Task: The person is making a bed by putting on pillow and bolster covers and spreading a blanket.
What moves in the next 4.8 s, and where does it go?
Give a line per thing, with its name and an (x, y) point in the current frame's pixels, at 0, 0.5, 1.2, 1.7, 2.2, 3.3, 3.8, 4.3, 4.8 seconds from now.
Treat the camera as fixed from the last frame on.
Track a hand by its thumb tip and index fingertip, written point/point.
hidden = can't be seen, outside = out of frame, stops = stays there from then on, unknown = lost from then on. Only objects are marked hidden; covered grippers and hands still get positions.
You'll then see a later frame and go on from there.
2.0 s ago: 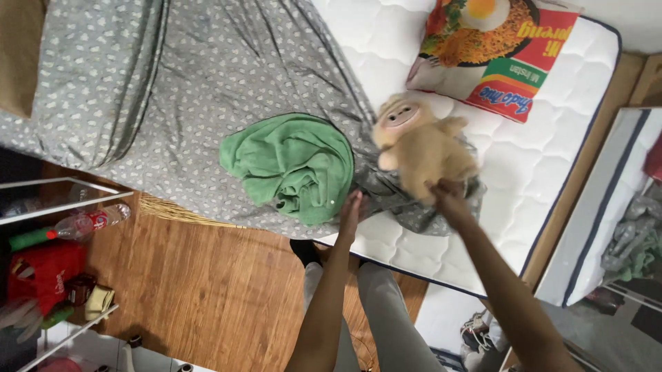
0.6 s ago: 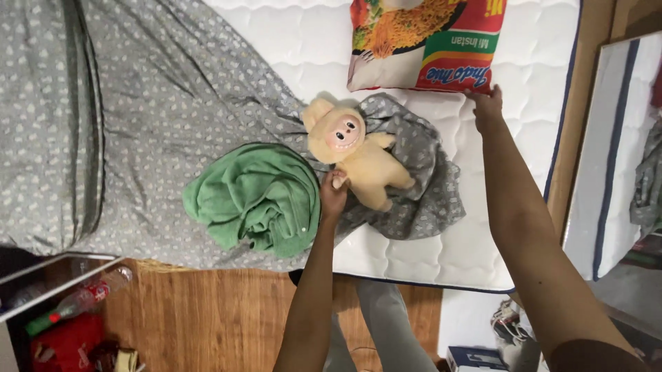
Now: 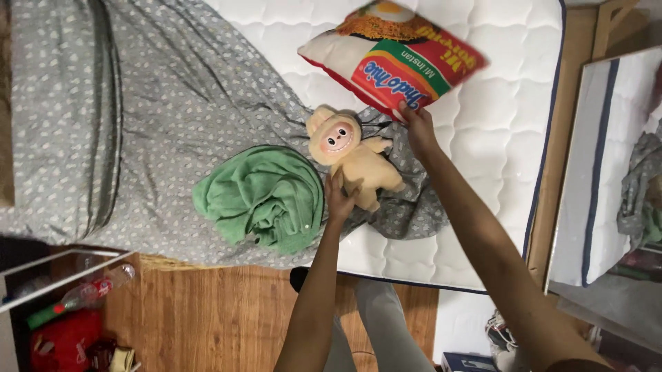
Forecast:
Indomie noodle-packet cushion: (395, 58) (336, 297) outside outside outside outside outside hidden hidden
cream plush doll: (357, 160) (367, 168) (383, 181) (383, 181) (383, 181) (383, 181) (383, 181) (383, 181) hidden
left hand: (360, 190)/(339, 169) (287, 240)/(306, 215) (242, 367)/(246, 345) outside outside outside/(66, 357) outside outside outside
right hand: (406, 103)/(400, 102) (373, 284)/(369, 278) outside (283, 340)/(303, 318) (284, 321)/(307, 300) (199, 326)/(225, 288) (104, 299)/(130, 272) (73, 249)/(80, 218) outside

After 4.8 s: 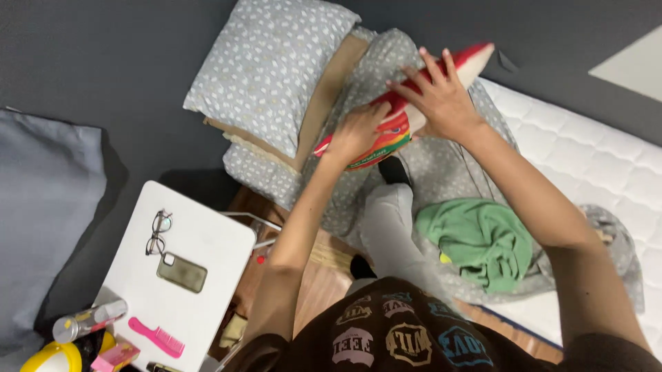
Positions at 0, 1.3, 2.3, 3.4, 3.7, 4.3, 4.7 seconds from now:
Indomie noodle-packet cushion: (401, 112) outside outside outside outside outside hidden
left hand: (382, 131)/(383, 105) (314, 74)/(285, 62) (323, 78)/(296, 64) (327, 70)/(300, 58) (319, 91)/(290, 83) (336, 153)/(319, 145) (330, 180)/(325, 172)
right hand: (413, 139)/(390, 84) (395, 7)/outside outside (331, 55)/(327, 30) (348, 36)/(363, 13) (357, 114)/(357, 102) (384, 147)/(380, 145)

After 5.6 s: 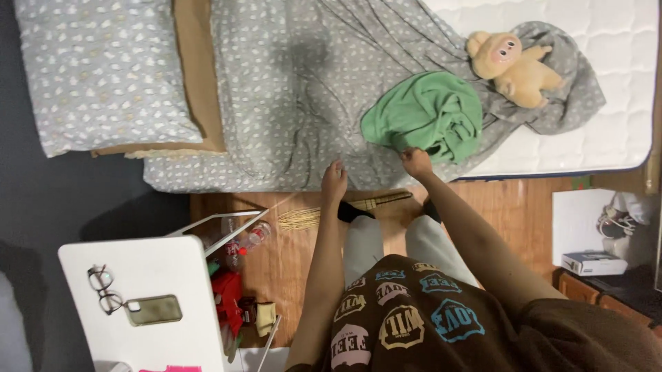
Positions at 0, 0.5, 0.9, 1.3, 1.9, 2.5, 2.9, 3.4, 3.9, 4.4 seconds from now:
cream plush doll: (515, 70) (515, 70) (515, 70) (523, 74) (510, 73) (529, 137) (548, 226) (543, 250) (469, 227) (291, 176)
left hand: (346, 166)/(339, 161) (406, 156)/(397, 149) (426, 149)/(409, 135) (424, 154)/(412, 138) (423, 152)/(416, 141) (488, 179)/(456, 148) (458, 206)/(427, 189) (463, 223)/(442, 209) (417, 211)/(399, 195) (317, 183)/(308, 170)
right hand: (402, 154)/(403, 151) (449, 159)/(448, 157) (478, 138)/(486, 130) (487, 109)/(497, 98) (492, 94)/(496, 92) (480, 152)/(476, 155) (466, 220)/(470, 216) (492, 212)/(497, 194) (452, 207)/(442, 171) (341, 183)/(340, 146)

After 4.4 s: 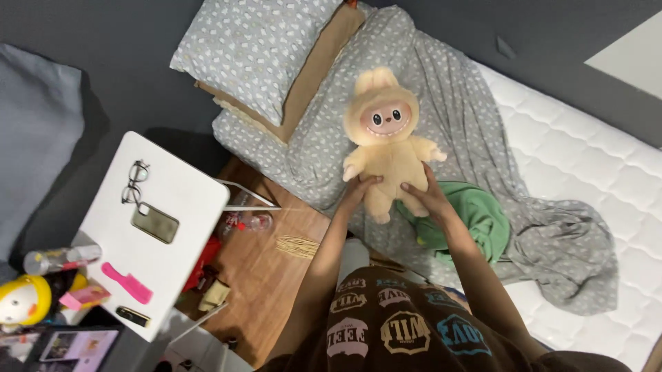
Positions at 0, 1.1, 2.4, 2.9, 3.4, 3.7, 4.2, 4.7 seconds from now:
cream plush doll: (387, 145) (385, 30) outside outside outside stops
left hand: (379, 177)/(375, 166) (389, 91)/(371, 71) (312, 20)/(293, 5) (311, 18)/(292, 4) (309, 19)/(289, 5) (310, 24)/(290, 9) (313, 100)/(285, 90) (365, 134)/(366, 125)
right hand: (402, 185)/(416, 161) (402, 84)/(413, 59) outside outside outside (325, 27)/(332, 5) (338, 89)/(335, 72) (384, 125)/(382, 121)

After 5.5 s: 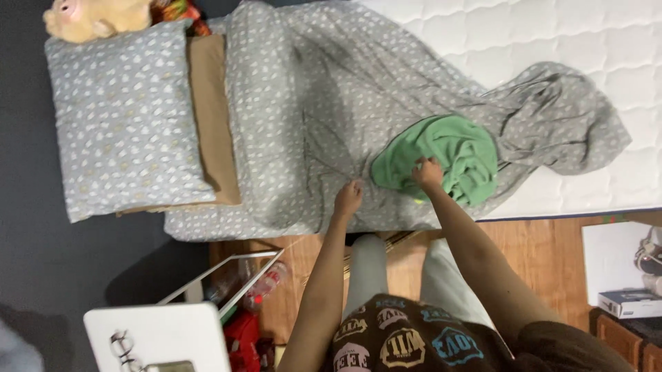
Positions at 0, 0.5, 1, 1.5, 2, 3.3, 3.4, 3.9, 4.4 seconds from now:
green blanket: (440, 158) (440, 158) (428, 159) (419, 161) (372, 189) (347, 134) stops
grey patterned bed sheet: (362, 103) (362, 103) (362, 103) (362, 103) (362, 103) (385, 145) (391, 144) (403, 131) (410, 139)
left hand: (362, 185)/(359, 179) (422, 186)/(408, 167) (415, 188)/(404, 174) (414, 197)/(402, 194) (360, 201)/(350, 195) (453, 203)/(444, 201) (454, 196)/(446, 193) (480, 160)/(465, 158) (569, 190)/(532, 176)
right hand: (415, 165)/(419, 158) (459, 180)/(474, 162) (451, 191)/(464, 172) (435, 179)/(430, 182) (382, 228)/(376, 222) (532, 150)/(551, 163) (528, 139)/(530, 146) (483, 197)/(479, 194) (525, 126)/(498, 136)

